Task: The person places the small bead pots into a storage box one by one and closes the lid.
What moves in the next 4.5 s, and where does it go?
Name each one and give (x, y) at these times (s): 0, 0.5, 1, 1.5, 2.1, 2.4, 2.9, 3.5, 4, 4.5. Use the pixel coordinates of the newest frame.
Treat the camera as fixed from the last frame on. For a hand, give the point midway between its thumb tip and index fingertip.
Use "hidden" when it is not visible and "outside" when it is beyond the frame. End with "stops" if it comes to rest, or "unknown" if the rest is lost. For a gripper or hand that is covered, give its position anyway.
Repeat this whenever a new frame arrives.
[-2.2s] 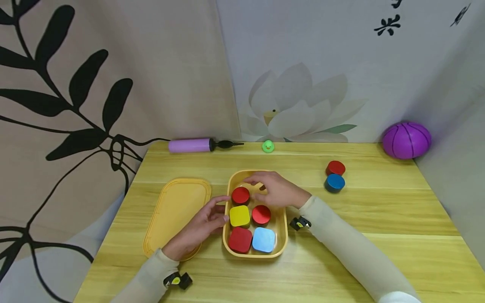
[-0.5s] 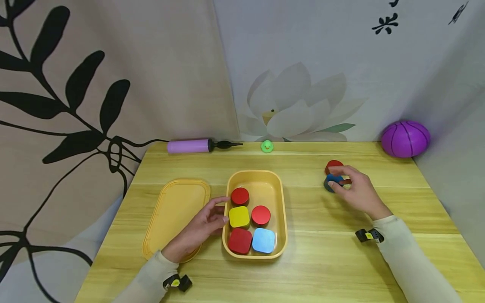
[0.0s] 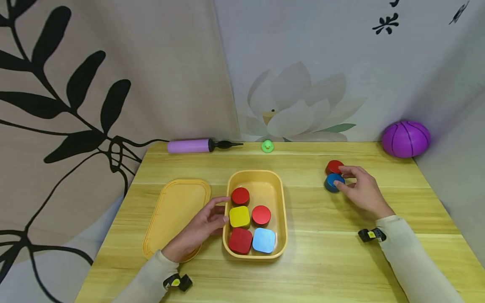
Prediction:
round blue bead pot: (334, 183) (335, 182) (332, 180) (324, 177) (298, 175) (283, 177) (263, 185) (257, 196) stops
right hand: (332, 175) (329, 179) (326, 179) (316, 176) (290, 175) (275, 177) (255, 186) (249, 198) (249, 197) (254, 186)

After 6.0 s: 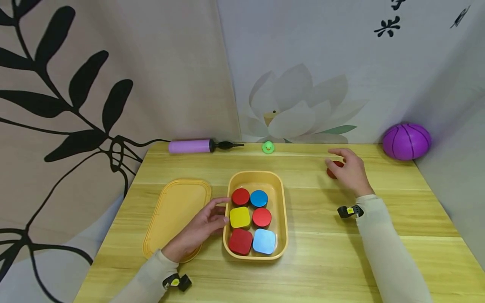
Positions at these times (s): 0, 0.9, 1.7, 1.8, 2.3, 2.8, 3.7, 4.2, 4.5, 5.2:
round red bead pot: (335, 169) (335, 169) (315, 160) (309, 160) (283, 165) (259, 177) (252, 184) stops
left hand: (226, 209) (225, 208) (226, 208) (226, 208) (226, 208) (225, 208) (225, 208) (226, 209) (225, 208) (196, 213)
right hand: (323, 155) (329, 163) (308, 156) (303, 156) (275, 164) (251, 177) (245, 186) (247, 185) (247, 187) (217, 213)

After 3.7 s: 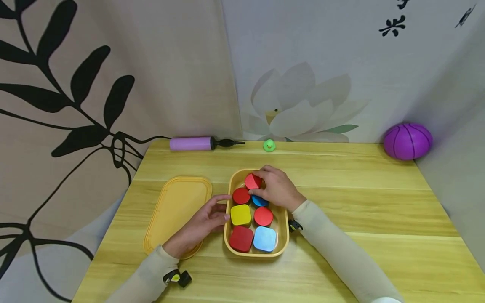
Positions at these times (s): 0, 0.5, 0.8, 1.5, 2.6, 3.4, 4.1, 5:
yellow storage box lid: (179, 215) (179, 215) (179, 215) (179, 215) (179, 215) (175, 221) (170, 222) (201, 214)
left hand: (226, 206) (227, 206) (226, 205) (197, 209) (148, 215) (147, 218) (138, 224) (167, 218)
right hand: (246, 183) (248, 182) (249, 185) (219, 210) (183, 233) (193, 226) (189, 224) (227, 208)

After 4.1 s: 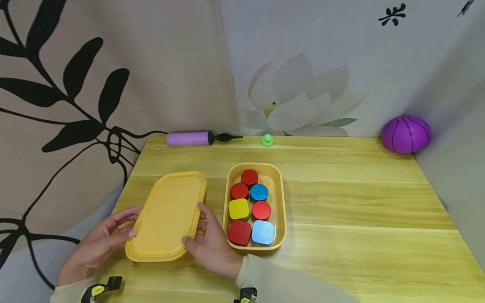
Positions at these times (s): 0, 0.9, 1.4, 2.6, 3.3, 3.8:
yellow storage box lid: (167, 216) (198, 208) (225, 205) (254, 182) (254, 200) (253, 204)
left hand: (135, 219) (164, 213) (190, 208) (214, 173) (220, 172) (223, 177)
right hand: (186, 219) (224, 202) (253, 180) (288, 189) (283, 215) (278, 219)

